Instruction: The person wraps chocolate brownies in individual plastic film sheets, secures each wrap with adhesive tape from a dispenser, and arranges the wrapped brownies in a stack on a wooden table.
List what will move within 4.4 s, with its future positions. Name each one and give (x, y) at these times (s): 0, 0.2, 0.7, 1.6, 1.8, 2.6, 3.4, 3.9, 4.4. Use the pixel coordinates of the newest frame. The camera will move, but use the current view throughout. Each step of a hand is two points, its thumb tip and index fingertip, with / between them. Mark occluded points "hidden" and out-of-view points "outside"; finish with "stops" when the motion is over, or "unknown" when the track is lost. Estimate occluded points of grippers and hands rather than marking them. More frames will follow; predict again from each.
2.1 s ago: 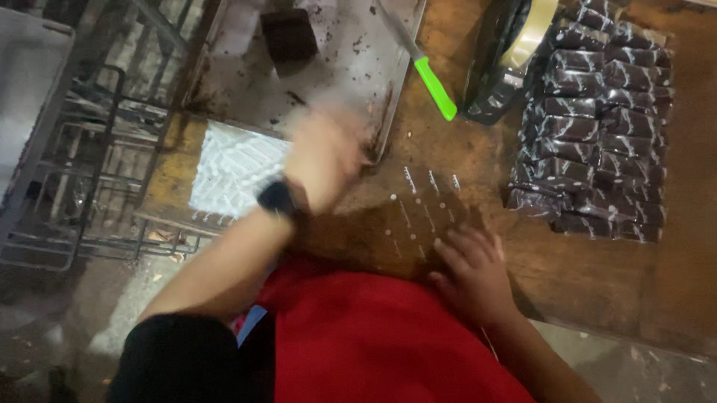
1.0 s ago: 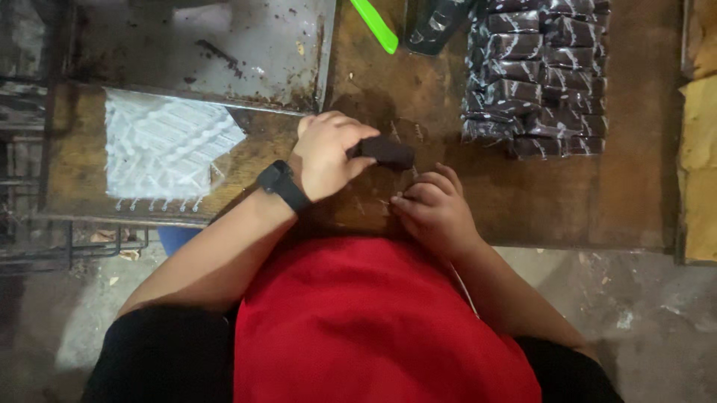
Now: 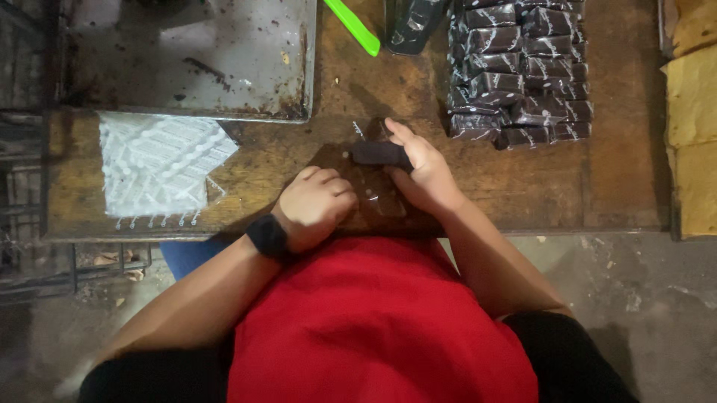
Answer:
chocolate brownie: (380, 154) (383, 151) (382, 152) (377, 152) (389, 154) (402, 157) (389, 156) (393, 84) (400, 144)
clear printed plastic film sheet: (378, 174) (379, 171) (378, 169) (377, 149) (389, 153) (402, 157) (390, 157) (391, 80) (400, 147)
left hand: (347, 213)/(350, 206) (346, 212)/(350, 204) (348, 207)/(352, 195) (370, 143)/(363, 133) (367, 159)/(376, 140) (372, 165)/(394, 149) (371, 164)/(388, 139) (403, 117)/(398, 81) (402, 169)/(389, 77)
right hand: (394, 172)/(391, 123) (389, 167)/(393, 131) (390, 167)/(392, 133) (389, 148)/(394, 140) (390, 146)/(393, 127) (403, 138)/(403, 126) (393, 174)/(393, 162) (404, 133)/(420, 129) (422, 138)/(423, 108)

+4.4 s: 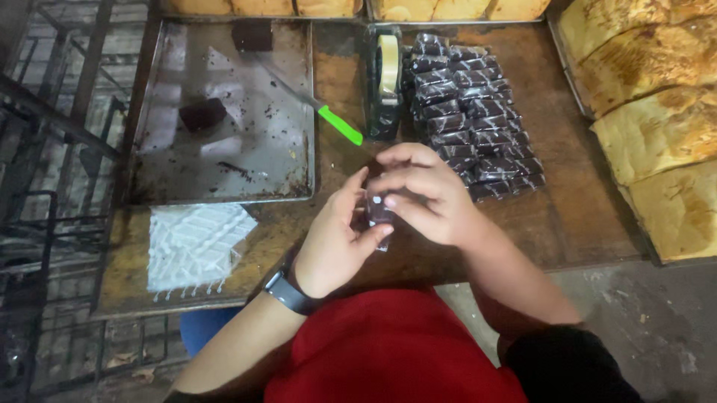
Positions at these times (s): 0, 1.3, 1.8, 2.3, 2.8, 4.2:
chocolate brownie: (380, 210) (376, 234) (371, 240) (372, 231) (337, 216) (319, 214)
clear printed plastic film sheet: (380, 213) (376, 230) (371, 240) (374, 231) (340, 216) (319, 214)
left hand: (386, 230)/(365, 170) (375, 264)/(384, 248) (369, 265)/(382, 256) (364, 253)/(371, 232) (343, 232)/(338, 217) (334, 226)/(317, 192)
right hand: (392, 203)/(388, 184) (390, 259)/(389, 236) (384, 239)/(382, 233) (418, 160)/(410, 149) (394, 87)/(393, 90) (333, 206)/(332, 192)

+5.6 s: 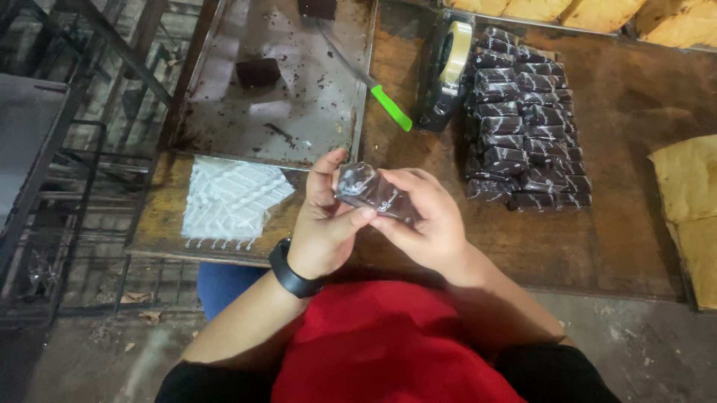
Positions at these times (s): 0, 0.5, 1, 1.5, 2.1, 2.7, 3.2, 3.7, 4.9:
chocolate brownie: (373, 191) (385, 198) (386, 198) (380, 216) (386, 211) (388, 223) (363, 203) (351, 198) (361, 211)
clear printed plastic film sheet: (373, 191) (385, 198) (386, 196) (380, 213) (386, 211) (388, 223) (363, 203) (351, 198) (361, 211)
strip of clear adhesive tape: hidden hidden hidden hidden hidden hidden hidden (452, 96) (391, 185)
left hand: (375, 213)/(343, 152) (381, 223)/(360, 177) (382, 227)/(371, 185) (384, 239)/(382, 212) (384, 236)/(388, 222) (382, 240)/(386, 215) (369, 221)/(364, 205) (354, 200)/(340, 173) (360, 211)/(354, 182)
right hand: (375, 218)/(388, 171) (390, 223)/(408, 183) (395, 219)/(413, 186) (390, 236)/(394, 207) (393, 217)/(403, 205) (414, 229)/(400, 224) (462, 75)/(465, 80) (456, 99)/(452, 99) (400, 205)/(397, 174)

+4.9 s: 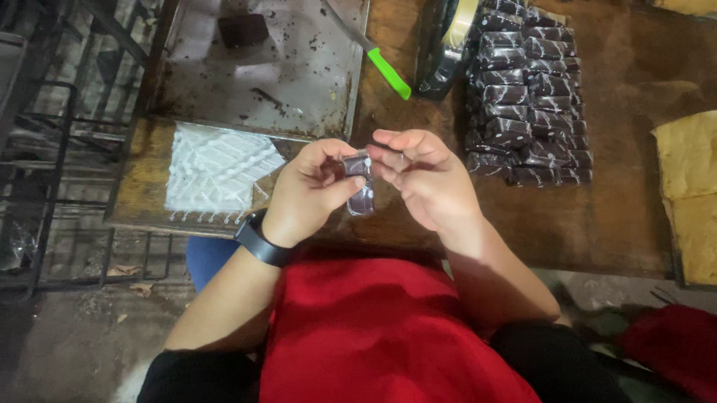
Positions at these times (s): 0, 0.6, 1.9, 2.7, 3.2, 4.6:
chocolate brownie: (358, 185) (358, 186) (374, 202) (377, 204) (380, 208) (383, 217)
clear printed plastic film sheet: (358, 185) (358, 186) (374, 202) (377, 204) (380, 208) (383, 217)
strip of clear adhesive tape: (392, 157) (387, 159) (400, 174) (399, 184) (392, 183) (395, 209)
left hand: (358, 185)/(352, 153) (356, 186)/(351, 154) (374, 208)/(376, 179) (379, 213)/(379, 185) (381, 219)/(382, 190) (383, 235)/(380, 201)
right hand: (401, 179)/(399, 145) (398, 173)/(398, 156) (417, 177)/(420, 171) (415, 190)/(414, 171) (398, 193)/(400, 149) (395, 194)/(404, 137)

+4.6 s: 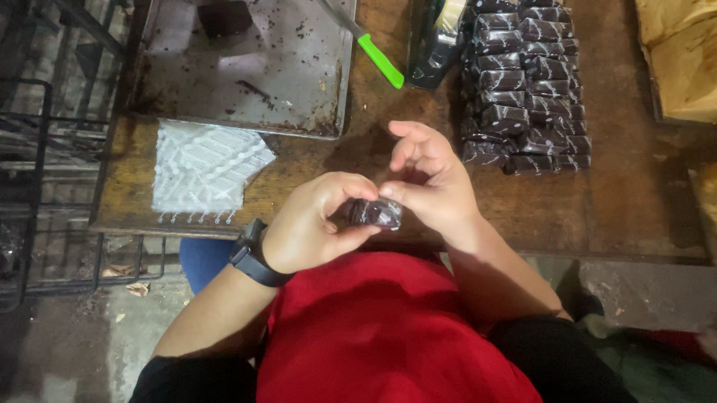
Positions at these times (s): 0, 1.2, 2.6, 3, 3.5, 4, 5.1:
chocolate brownie: (376, 213) (378, 199) (501, 179) (485, 180) stops
chocolate brownie: (224, 18) (224, 18) (224, 18) (224, 18) (224, 18) (224, 18) (228, 52)
clear printed plastic film sheet: (376, 213) (378, 199) (501, 179) (485, 180) stops
clear printed plastic film sheet: hidden hidden hidden (216, 176) (217, 173) (280, 182) (374, 205)
left hand: (375, 233)/(371, 198) (376, 216)/(371, 153) (251, 190)/(242, 179) (223, 198)/(212, 193) (224, 191)/(217, 190) (289, 204)/(294, 202) (230, 67)/(201, 46)
right hand: (387, 190)/(394, 131) (405, 203)/(400, 180) (495, 188)/(508, 175) (458, 191)/(466, 181) (449, 196)/(453, 193) (435, 192)/(441, 188) (393, 244)/(394, 230)

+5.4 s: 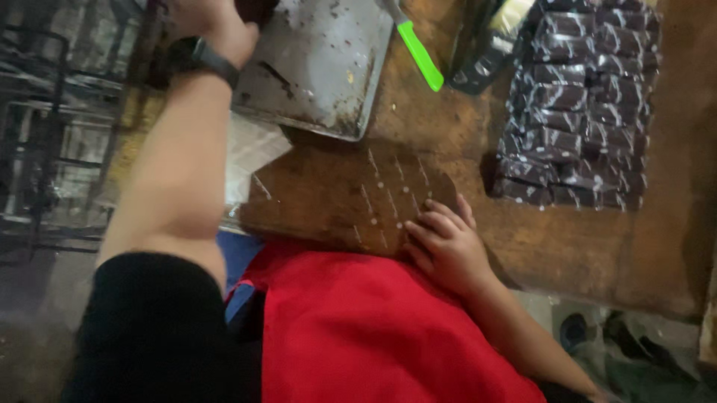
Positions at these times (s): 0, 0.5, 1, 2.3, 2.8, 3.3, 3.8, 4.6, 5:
chocolate brownie: (255, 8) (401, 198) (408, 198) (416, 197) (421, 209) (420, 217) (407, 224) (420, 174) (417, 225)
clear printed plastic film sheet: (392, 199) (399, 210) (406, 216) (413, 196) (419, 205) (418, 211) (407, 223) (417, 167) (417, 219)
left hand: (258, 20)/outside (382, 205)/(406, 168) (370, 265)/(377, 247) (400, 212)/(405, 198) (393, 219)/(412, 200) (393, 225)/(406, 214) (389, 228)/(397, 213) (425, 195)/(410, 154) (410, 244)/(405, 216)
right hand: (409, 246)/(408, 227) (419, 249)/(411, 235) (432, 221)/(438, 210) (418, 190)/(424, 168) (429, 195)/(428, 184) (420, 190)/(423, 184) (415, 222)/(414, 213) (419, 210)/(433, 218) (423, 245)/(440, 232)

